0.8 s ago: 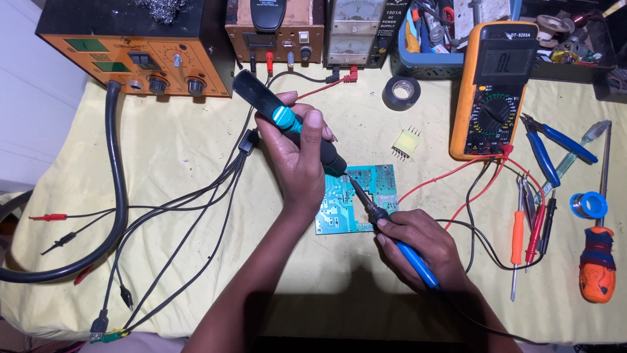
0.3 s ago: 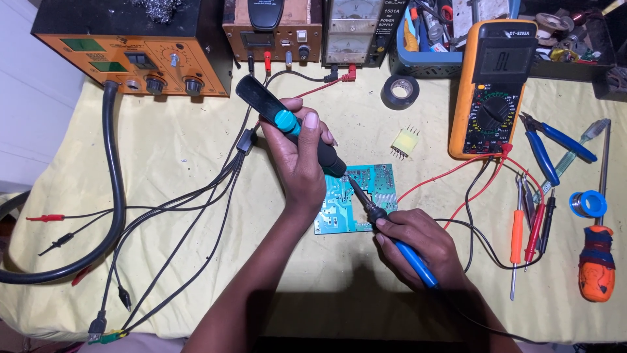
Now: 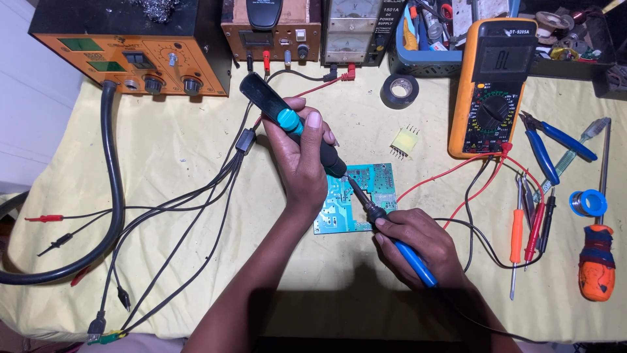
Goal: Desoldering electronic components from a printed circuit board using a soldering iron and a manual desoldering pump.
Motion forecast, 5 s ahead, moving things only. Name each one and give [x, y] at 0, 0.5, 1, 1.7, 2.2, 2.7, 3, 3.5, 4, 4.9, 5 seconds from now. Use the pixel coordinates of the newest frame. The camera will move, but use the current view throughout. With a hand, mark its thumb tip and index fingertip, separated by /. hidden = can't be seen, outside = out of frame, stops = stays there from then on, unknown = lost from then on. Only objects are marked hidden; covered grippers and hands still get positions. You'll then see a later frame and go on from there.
black and teal desoldering pump: [293, 126] [321, 126] [321, 128] [256, 122] [310, 161] [317, 171] [318, 171] [319, 173] [321, 174] [325, 177] [325, 177]
blue-handled soldering iron: [393, 235] [394, 235] [393, 236] [434, 225] [452, 208] [437, 209] [438, 213] [436, 215] [445, 224] stops
left hand: [313, 117]/[303, 105] [353, 125]/[336, 112] [342, 124]/[334, 114] [212, 90]/[272, 127] [342, 180]/[321, 166] [336, 209]/[319, 178] [337, 207]/[319, 178] [337, 206]/[328, 178] [333, 207]/[334, 170] [337, 198]/[328, 172] [337, 199]/[328, 172]
right hand: [376, 239]/[377, 225] [378, 239]/[377, 224] [377, 238]/[377, 224] [415, 226]/[420, 207] [434, 218]/[441, 198] [403, 217]/[412, 213] [415, 217]/[411, 213] [414, 220]/[409, 215] [432, 248]/[434, 208] [435, 224]/[432, 211] [435, 224]/[431, 211]

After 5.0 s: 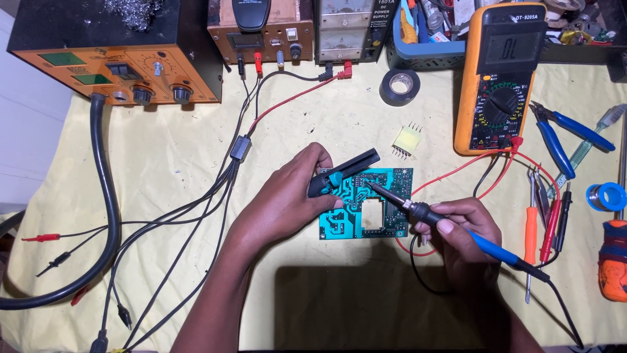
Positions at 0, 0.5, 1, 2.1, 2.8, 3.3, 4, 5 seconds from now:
blue-handled soldering iron: [452, 227] [450, 226] [451, 222] [453, 214] [457, 212] [457, 211] [412, 247] [411, 244]
left hand: [336, 204]/[326, 177] [336, 204]/[323, 177] [332, 203]/[330, 170] [333, 201]/[338, 167] [332, 202]/[338, 171] [332, 203]/[337, 170] [336, 191]/[322, 171] [335, 191]/[321, 173]
right hand: [441, 226]/[437, 212] [442, 225]/[434, 211] [447, 225]/[436, 208] [454, 216]/[438, 202] [458, 214]/[442, 201] [463, 214]/[448, 197] [393, 240]/[418, 258] [391, 236]/[407, 257]

